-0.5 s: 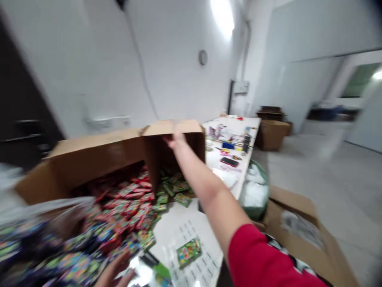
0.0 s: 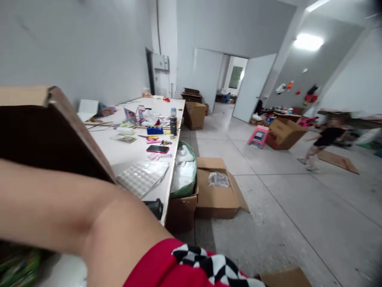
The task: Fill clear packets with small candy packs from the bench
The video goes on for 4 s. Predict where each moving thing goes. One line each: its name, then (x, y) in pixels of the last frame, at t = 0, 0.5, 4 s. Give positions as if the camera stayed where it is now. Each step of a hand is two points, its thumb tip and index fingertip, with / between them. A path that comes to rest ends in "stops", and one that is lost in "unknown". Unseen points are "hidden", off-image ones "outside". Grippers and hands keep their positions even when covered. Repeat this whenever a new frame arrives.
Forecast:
large brown cardboard box: hidden outside (268, 194)

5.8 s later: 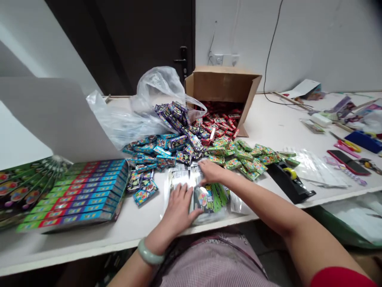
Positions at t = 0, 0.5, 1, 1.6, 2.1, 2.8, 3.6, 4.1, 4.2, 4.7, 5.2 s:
clear packet with black and green printed card: (180, 191) (198, 189) (198, 176) (185, 189) (187, 194) (203, 175) stops
green candy pack: (248, 184) (248, 184) (248, 184) (248, 184) (248, 184) (249, 182) outside (295, 179) (275, 183) (269, 176) (265, 174)
sheet of clear stickers: (240, 203) (240, 203) (240, 203) (240, 203) (240, 203) (240, 203) (246, 197) stops
left hand: (198, 209)/(192, 189) (193, 185)/(189, 175) (190, 186)/(191, 173) (177, 178)/(176, 169) (185, 180)/(183, 173) (247, 174)/(250, 176) (243, 176)/(246, 174) (247, 181)/(247, 175) (248, 180)/(247, 174) (250, 173)/(248, 175) (252, 174)/(251, 176)
right hand: (200, 186)/(197, 166) (203, 163)/(206, 163) (205, 175)/(201, 175) (200, 168)/(197, 161) (252, 172)/(252, 158) (251, 185)/(251, 180) (371, 175)/(360, 173) (314, 181)/(317, 181) (289, 186)/(291, 186) (271, 176)/(269, 172) (259, 177)/(259, 176)

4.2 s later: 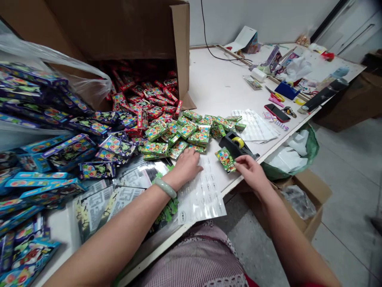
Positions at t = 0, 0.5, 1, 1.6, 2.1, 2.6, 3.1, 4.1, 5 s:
clear packet with black and green printed card: (113, 215) (113, 215) (113, 215) (113, 215) (113, 215) (99, 262) outside outside outside
green candy pack: (226, 159) (220, 154) (216, 153) (220, 157) stops
sheet of clear stickers: (201, 190) (202, 192) (200, 195) (204, 192) (201, 191) (193, 208) stops
left hand: (200, 168)/(198, 160) (200, 160)/(199, 162) (202, 160)/(201, 163) (196, 161)/(196, 164) (159, 166)/(161, 156) (117, 251)/(96, 231) (39, 280)/(58, 249) outside outside/(21, 258)
right hand: (238, 163)/(239, 161) (220, 159)/(218, 153) (209, 162)/(210, 160) (211, 163)/(209, 152) (207, 176)/(205, 174) (124, 214)/(119, 197) (54, 267)/(71, 251) outside/(80, 279) (82, 265)/(98, 241)

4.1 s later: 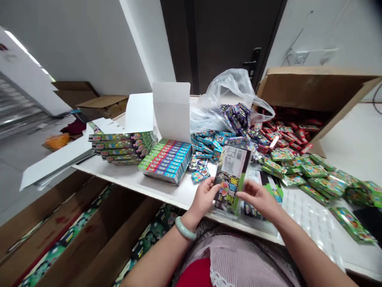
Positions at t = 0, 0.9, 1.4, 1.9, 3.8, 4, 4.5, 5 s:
clear packet with black and green printed card: (230, 179) (243, 190) (251, 198) (258, 200) (257, 204) (262, 202) (263, 203) (254, 203)
sheet of clear stickers: (310, 227) (310, 227) (310, 227) (310, 227) (301, 228) (303, 232) (314, 224) (314, 224)
left hand: (226, 188)/(224, 186) (231, 171)/(227, 164) (234, 177)/(235, 179) (243, 178)/(242, 177) (241, 179)/(236, 175) (245, 180)/(243, 178) (249, 182)/(249, 181) (247, 181)/(247, 183)
right hand: (239, 190)/(240, 188) (245, 184)/(246, 181) (257, 183)/(258, 185) (258, 183)/(259, 184) (334, 218)/(333, 216) (332, 222)/(338, 221) (311, 191)/(309, 193) (250, 179)/(255, 184)

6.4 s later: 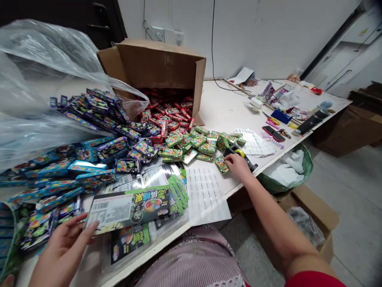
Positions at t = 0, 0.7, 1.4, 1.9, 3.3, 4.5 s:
clear packet with black and green printed card: (130, 209) (124, 219) (124, 219) (145, 207) (133, 224) (95, 222)
green candy pack: (221, 163) (158, 202) (160, 222) (184, 176) (165, 208) hidden
left hand: (98, 218)/(92, 212) (147, 212)/(146, 203) (148, 212)/(154, 205) (149, 223)/(145, 185) (135, 245)/(130, 202) (106, 233)/(86, 205)
right hand: (225, 160)/(224, 159) (159, 197)/(157, 195) (171, 240)/(137, 210) (180, 198)/(175, 171) (168, 237)/(150, 200) (162, 129)/(165, 120)

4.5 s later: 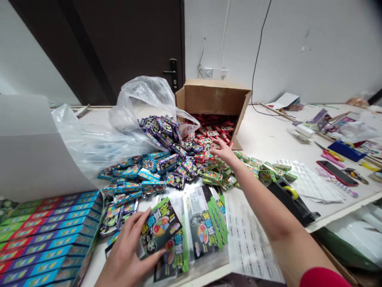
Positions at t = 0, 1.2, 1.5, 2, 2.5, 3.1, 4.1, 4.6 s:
clear packet with black and green printed card: (156, 229) (158, 241) (167, 243) (167, 248) (155, 245) (152, 245) (174, 256) (160, 249)
red candy pack: (216, 147) (203, 209) (201, 231) (190, 234) hidden hidden hidden hidden
purple candy pack: hidden hidden hidden hidden (191, 169) (207, 206) (199, 240) hidden
left hand: (159, 243)/(151, 210) (164, 258)/(156, 218) (169, 264)/(165, 220) (174, 266)/(167, 222) (161, 259)/(155, 221) (158, 262)/(150, 223) (172, 281)/(169, 230) (168, 269)/(158, 225)
right hand: (210, 151)/(212, 143) (206, 224)/(202, 200) (214, 244)/(196, 223) (196, 244)/(185, 218) (190, 173)/(193, 166) (205, 220)/(201, 197) (207, 253)/(189, 229) (191, 229)/(183, 217)

